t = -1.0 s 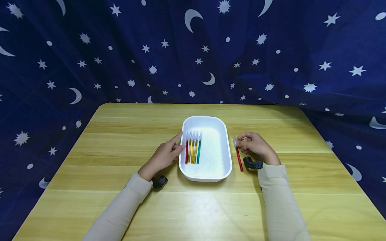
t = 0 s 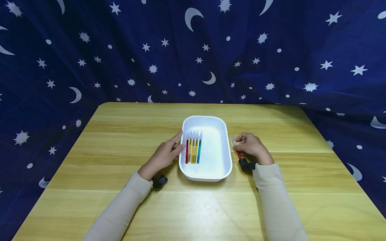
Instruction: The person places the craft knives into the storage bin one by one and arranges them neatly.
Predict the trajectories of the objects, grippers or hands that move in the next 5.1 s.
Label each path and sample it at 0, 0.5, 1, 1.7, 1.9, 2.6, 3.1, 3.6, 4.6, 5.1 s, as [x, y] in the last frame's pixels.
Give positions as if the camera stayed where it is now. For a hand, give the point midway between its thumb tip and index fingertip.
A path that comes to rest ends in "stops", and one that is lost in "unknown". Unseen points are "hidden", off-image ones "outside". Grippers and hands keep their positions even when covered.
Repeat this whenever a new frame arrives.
red craft knife with clear cap: [238, 153] [239, 151] [240, 142] [237, 136] [235, 136] [220, 138] [213, 140] [207, 141] [202, 148] [202, 148]
right hand: [239, 146] [240, 143] [242, 136] [242, 126] [240, 126] [224, 127] [217, 129] [211, 131] [208, 141] [208, 142]

